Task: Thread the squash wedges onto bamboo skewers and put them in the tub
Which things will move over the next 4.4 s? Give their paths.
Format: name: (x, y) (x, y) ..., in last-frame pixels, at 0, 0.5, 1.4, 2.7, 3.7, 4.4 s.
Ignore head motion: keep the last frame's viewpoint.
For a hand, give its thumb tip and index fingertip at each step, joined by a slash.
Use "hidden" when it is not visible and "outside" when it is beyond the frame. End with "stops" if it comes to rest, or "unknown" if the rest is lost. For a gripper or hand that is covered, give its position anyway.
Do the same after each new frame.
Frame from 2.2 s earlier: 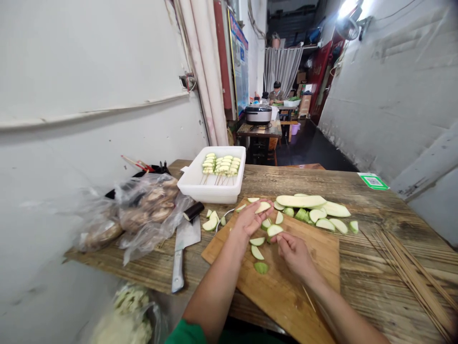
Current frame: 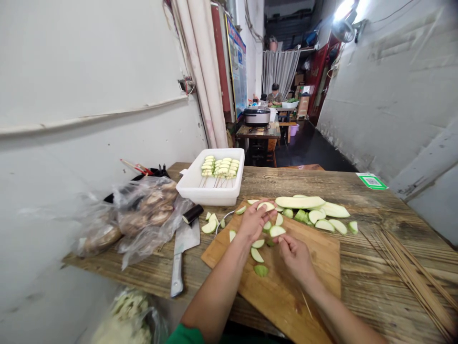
large pale squash wedge: (266, 205) (274, 212) (263, 206) (261, 205) (264, 207) (266, 208)
left hand: (268, 206)/(269, 200) (276, 211)/(277, 207) (262, 204)/(265, 199) (258, 200)/(263, 198) (261, 202)/(267, 200) (264, 204)/(268, 202)

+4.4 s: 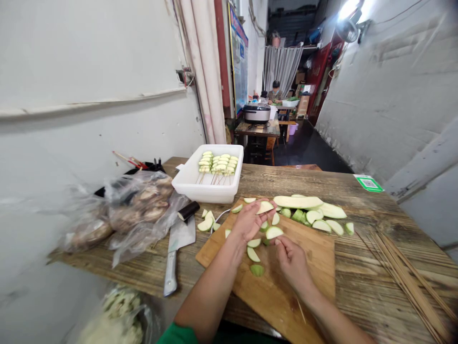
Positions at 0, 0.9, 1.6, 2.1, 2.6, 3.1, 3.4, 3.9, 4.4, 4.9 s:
bamboo skewer with squash: (274, 232) (280, 227) (288, 218) (302, 215) (305, 216) (302, 217) (302, 218) (299, 219) (279, 227) (289, 222)
large pale squash wedge: (265, 207) (278, 216) (283, 206) (305, 204) (305, 206) (302, 208) (302, 208) (299, 209) (275, 216) (287, 211)
small squash wedge: (237, 208) (237, 208) (237, 208) (237, 208) (237, 208) (237, 208) (238, 208) (240, 208) (260, 199) (252, 229)
left hand: (263, 203)/(267, 201) (277, 211)/(283, 207) (282, 217)/(278, 203) (279, 237)/(272, 227) (270, 230)/(265, 220) (278, 226)/(279, 218) (263, 213)/(265, 206) (239, 213)/(247, 205) (260, 199)/(258, 193) (251, 209)/(254, 206)
right hand: (277, 241)/(270, 246) (282, 235)/(275, 238) (293, 227)/(290, 231) (305, 220)/(298, 223) (306, 220)/(298, 224) (303, 221)/(295, 226) (303, 221)/(296, 226) (300, 223)/(293, 227) (282, 235)/(274, 240) (290, 229)/(282, 232)

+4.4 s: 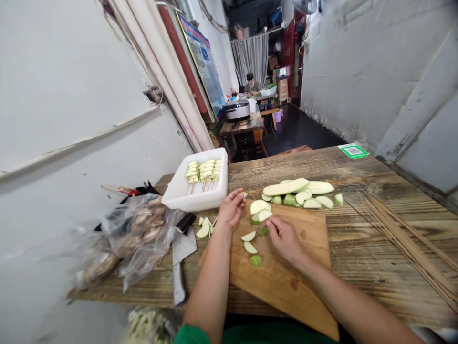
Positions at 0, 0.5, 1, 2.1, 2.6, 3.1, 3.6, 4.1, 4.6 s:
bamboo skewer with squash: (265, 216) (274, 209) (272, 210) (262, 221) stops
large pale squash wedge: (260, 206) (270, 200) (270, 200) (256, 213) (257, 213) (257, 213) (258, 212) stops
slim squash wedge: (241, 197) (241, 197) (244, 192) (245, 193) (247, 194) (248, 194) stops
small squash wedge: (244, 195) (242, 224) (242, 224) (242, 224) (242, 224) (242, 224) (242, 224) (242, 224) hidden
left hand: (245, 194)/(243, 189) (241, 206)/(244, 202) (243, 192)/(246, 189) (244, 191)/(244, 191) (245, 191)/(245, 191) (246, 192)/(246, 191) (249, 192)/(249, 193) stops
right hand: (269, 223)/(264, 229) (275, 216)/(270, 220) (275, 216)/(269, 221) (266, 228)/(263, 234) stops

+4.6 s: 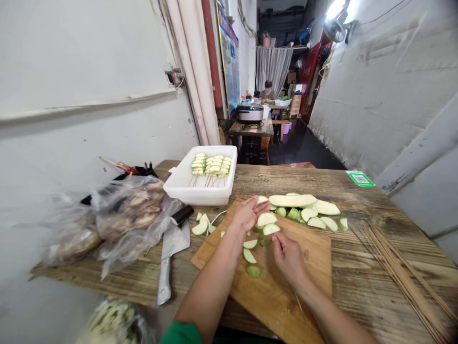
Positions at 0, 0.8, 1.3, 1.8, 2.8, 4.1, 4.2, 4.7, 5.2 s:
bamboo skewer with squash: (271, 229) (272, 229) (273, 230) (273, 230) (276, 225) (293, 217) (294, 218) (268, 229) (284, 218)
large pale squash wedge: (267, 219) (268, 219) (268, 219) (269, 220) (272, 215) (293, 208) (293, 207) (263, 218) (282, 207)
slim squash wedge: (262, 200) (263, 201) (265, 201) (266, 202) (271, 204) (292, 198) (293, 198) (260, 208) (280, 198)
green-skinned squash wedge: hidden hidden hidden hidden hidden (260, 223) (265, 210) (253, 196) (237, 213)
left hand: (259, 197)/(260, 199) (261, 198)/(262, 199) (263, 199)/(263, 200) (263, 200)/(264, 201) (270, 202)/(274, 202) (260, 230)/(271, 219) (261, 215)/(267, 204) (252, 195)/(257, 194) (262, 225)/(267, 225)
right hand: (274, 238)/(268, 243) (275, 237)/(269, 242) (275, 238)/(269, 244) (276, 238)/(270, 243) (280, 234)/(273, 235) (294, 224)/(286, 226) (294, 225)/(286, 226) (273, 239)/(267, 242) (286, 227)/(278, 228)

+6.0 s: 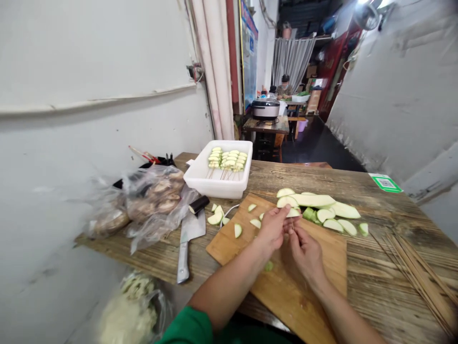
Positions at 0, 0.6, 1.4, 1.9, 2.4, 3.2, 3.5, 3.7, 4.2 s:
bamboo skewer with squash: (292, 213) (288, 222) (287, 224) (285, 226) (292, 221) (302, 217) (287, 223) (279, 230) (277, 232)
large pale squash wedge: (288, 202) (284, 204) (283, 206) (281, 215) (290, 210) (299, 206) (283, 212) (273, 219) (271, 222)
slim squash wedge: (285, 193) (279, 195) (277, 197) (276, 198) (287, 200) (296, 198) (279, 203) (268, 209) (266, 213)
green-skinned squash wedge: (252, 207) (252, 207) (252, 207) (252, 207) (252, 207) (258, 198) (260, 195) (256, 193) (253, 195)
left hand: (293, 205)/(295, 209) (286, 200)/(290, 204) (279, 199)/(286, 200) (270, 191)/(279, 195) (269, 192)/(277, 192) (275, 210)/(273, 203) (261, 195)/(260, 191) (256, 192)/(258, 187) (254, 192)/(255, 190)
right hand: (291, 231)/(286, 228) (289, 233)/(283, 237) (290, 235)/(283, 241) (288, 235)/(283, 242) (294, 231)/(288, 236) (301, 226)/(294, 230) (290, 232)/(284, 238) (283, 239)/(277, 246) (280, 240)/(273, 246)

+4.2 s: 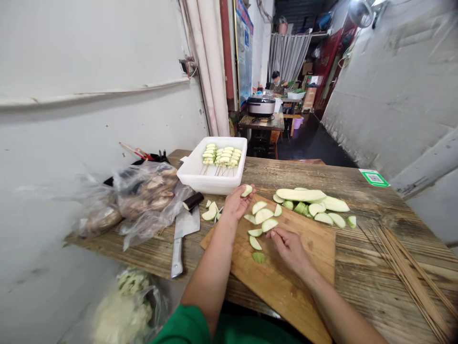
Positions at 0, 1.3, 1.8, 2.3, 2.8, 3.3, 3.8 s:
bamboo skewer with squash: (269, 226) (269, 225) (271, 226) (271, 224) (272, 223) (281, 216) (279, 215)
large pale squash wedge: (263, 216) (264, 217) (265, 216) (265, 215) (267, 214) (278, 206) (275, 205)
slim squash wedge: (259, 207) (259, 208) (261, 208) (262, 206) (264, 205) (274, 196) (270, 196)
green-skinned squash wedge: (247, 190) (251, 191) (255, 193) (257, 195) (261, 195) (271, 188) (267, 188)
left hand: (247, 187)/(248, 185) (249, 188)/(253, 185) (255, 190)/(256, 187) (257, 190)/(260, 190) (260, 191)/(263, 192) (260, 187)/(268, 187) (260, 185)/(274, 184)
right hand: (272, 233)/(266, 239) (272, 234)/(266, 241) (274, 234)/(268, 242) (274, 232)/(269, 239) (275, 231)/(271, 239) (283, 226)/(277, 228) (283, 226)/(278, 220)

